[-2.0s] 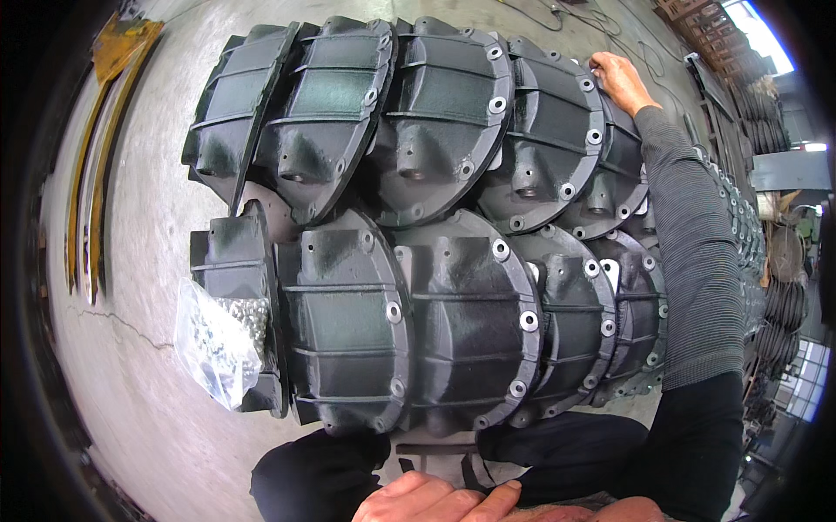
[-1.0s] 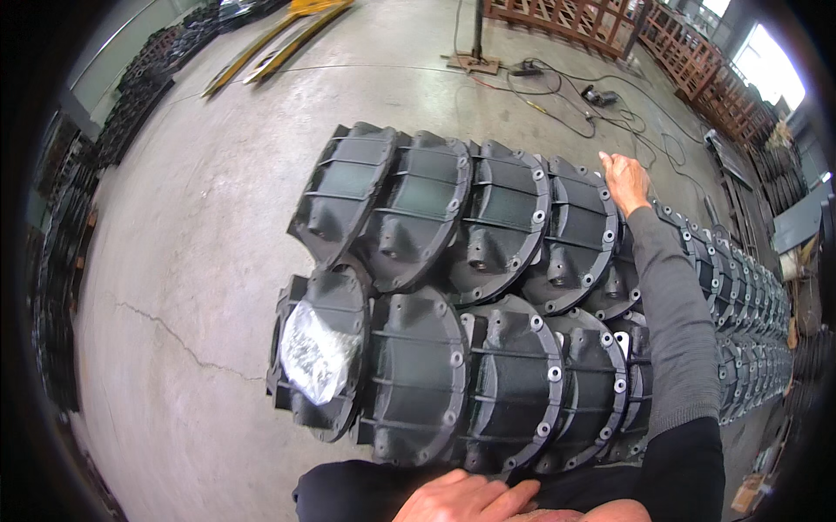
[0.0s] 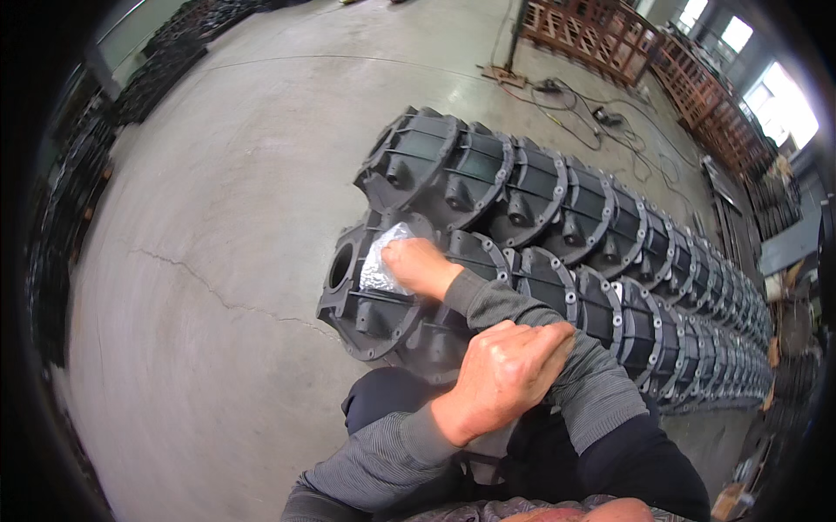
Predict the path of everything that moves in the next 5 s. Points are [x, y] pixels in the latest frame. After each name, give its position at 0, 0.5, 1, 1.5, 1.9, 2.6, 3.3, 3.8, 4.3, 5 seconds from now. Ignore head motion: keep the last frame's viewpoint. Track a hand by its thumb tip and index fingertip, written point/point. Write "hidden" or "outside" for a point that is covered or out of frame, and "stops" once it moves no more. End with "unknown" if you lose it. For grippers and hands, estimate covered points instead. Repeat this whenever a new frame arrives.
small silver threaded fitting: hidden [523, 177] [581, 152] [580, 153] [578, 158] [575, 157] [573, 155] hidden hidden hidden
left hand: [564, 348]/[569, 333] [553, 370]/[560, 345] [538, 367]/[554, 335] [535, 359]/[553, 326] [536, 354]/[551, 323] [533, 347]/[540, 319] [530, 350]/[542, 320] [535, 353]/[544, 322] [550, 344]/[554, 318] [541, 339]/[547, 321]
right hand: [393, 264]/[393, 261] [524, 174]/[519, 175] [585, 146]/[578, 147] [580, 152]/[579, 151] [579, 157]/[580, 155] [576, 157]/[577, 154] [571, 154]/[579, 152] [574, 130]/[585, 144] [404, 266]/[404, 262] [438, 207]/[438, 209]

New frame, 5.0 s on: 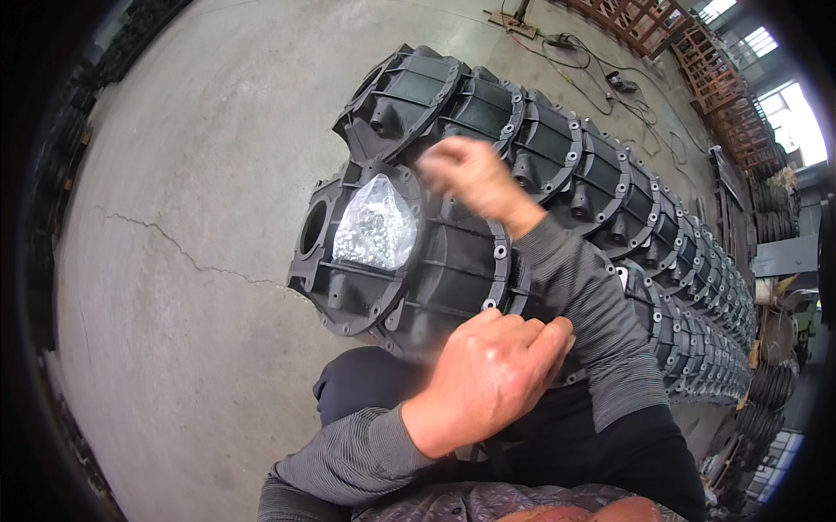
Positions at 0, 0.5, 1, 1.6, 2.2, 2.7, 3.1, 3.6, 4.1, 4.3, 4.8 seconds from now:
left hand: [549, 352]/[560, 336] [537, 373]/[554, 334] [524, 358]/[536, 322] [526, 358]/[537, 327] [521, 359]/[536, 325] [525, 357]/[538, 324] [522, 356]/[536, 322] [517, 359]/[532, 331] [503, 363]/[515, 339] [503, 370]/[515, 346] [506, 371]/[519, 349]
right hand: [431, 164]/[430, 165] [550, 94]/[539, 92] [544, 94]/[542, 89] [539, 90]/[539, 88] [540, 91]/[545, 88] [539, 91]/[541, 88] [540, 91]/[545, 87] [539, 94]/[539, 92] stops

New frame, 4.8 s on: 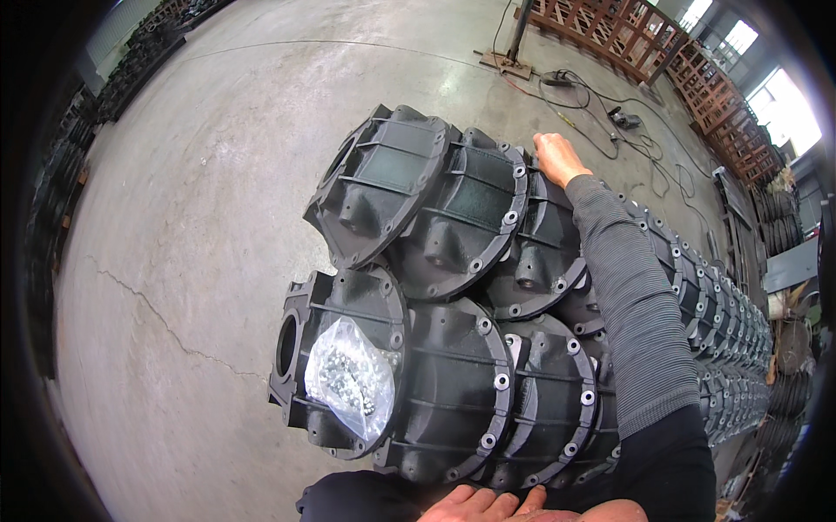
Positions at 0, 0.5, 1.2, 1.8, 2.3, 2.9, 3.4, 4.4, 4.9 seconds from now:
small silver threaded fitting: hidden hidden hidden hidden hidden hidden hidden [497, 155] [504, 125]
left hand: [502, 520]/[518, 495] [502, 520]/[517, 498] outside/[515, 506] outside/[510, 507] outside/[514, 503] outside/[535, 507] outside outside/[537, 511] outside/[529, 501]
right hand: [537, 151]/[541, 149] [540, 153]/[546, 149] [546, 155]/[544, 150] [543, 153]/[549, 147] [544, 152]/[547, 146] [530, 127]/[542, 149] [355, 368]/[351, 362] [503, 153]/[495, 153] [505, 124]/[503, 123]

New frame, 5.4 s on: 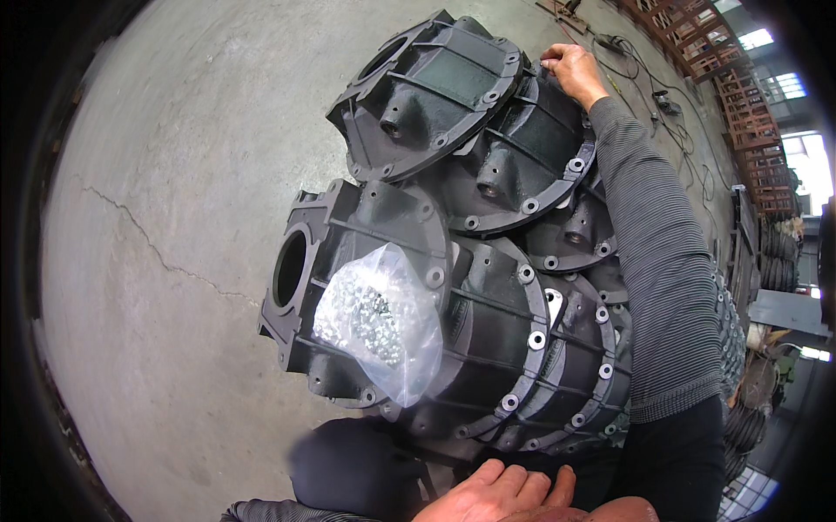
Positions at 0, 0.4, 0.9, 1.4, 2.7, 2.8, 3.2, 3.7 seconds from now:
left hand: [533, 508]/[562, 467] [523, 507]/[549, 477] [532, 506]/[557, 474] stops

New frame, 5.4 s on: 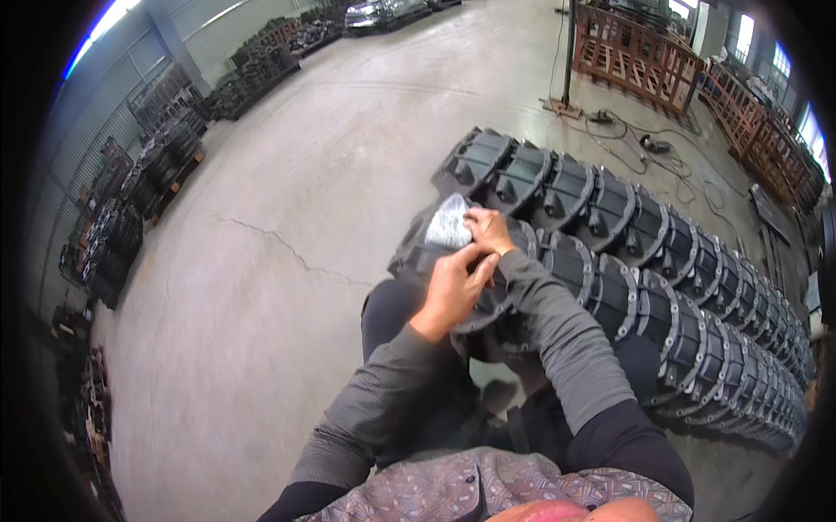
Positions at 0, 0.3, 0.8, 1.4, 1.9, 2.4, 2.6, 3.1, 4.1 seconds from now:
small silver threaded fitting: hidden [528, 217] [557, 239] [561, 222] [524, 160] [498, 128] stops
left hand: [497, 259]/[496, 253] [540, 457]/[575, 450] outside/[651, 520] [527, 361]/[567, 328] [459, 284]/[479, 261] [445, 253]/[465, 238] [442, 253]/[462, 239] [443, 243]/[461, 232] [447, 248]/[456, 249]
right hand: [465, 218]/[465, 213] [530, 217]/[524, 219] [563, 233]/[558, 228] [570, 220]/[559, 216] [528, 156]/[527, 157] [497, 126]/[499, 127] stops

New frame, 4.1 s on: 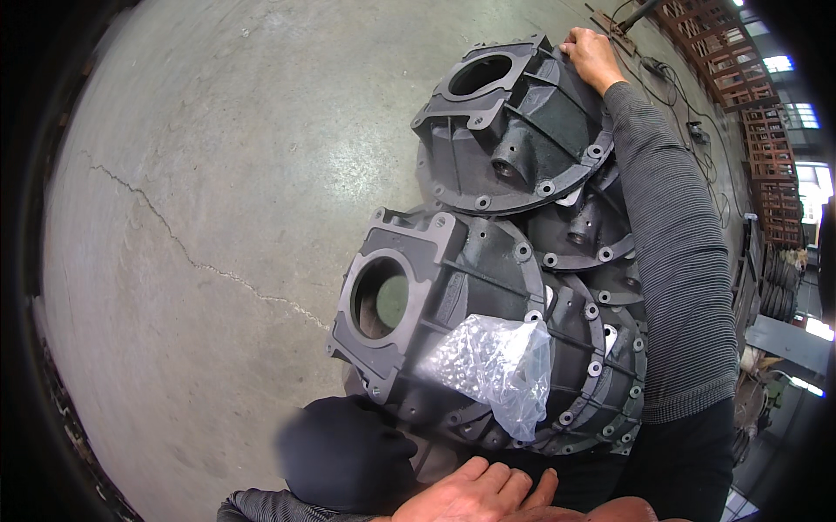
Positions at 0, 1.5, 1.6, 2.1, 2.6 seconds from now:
left hand: [506, 507]/[514, 487] [502, 509]/[512, 488] [503, 510]/[511, 489] [513, 511]/[532, 484] outside/[537, 509]
right hand: [560, 43]/[568, 42] [554, 38]/[571, 42] [559, 35]/[571, 38] [565, 33]/[580, 46] [543, 360]/[548, 349]

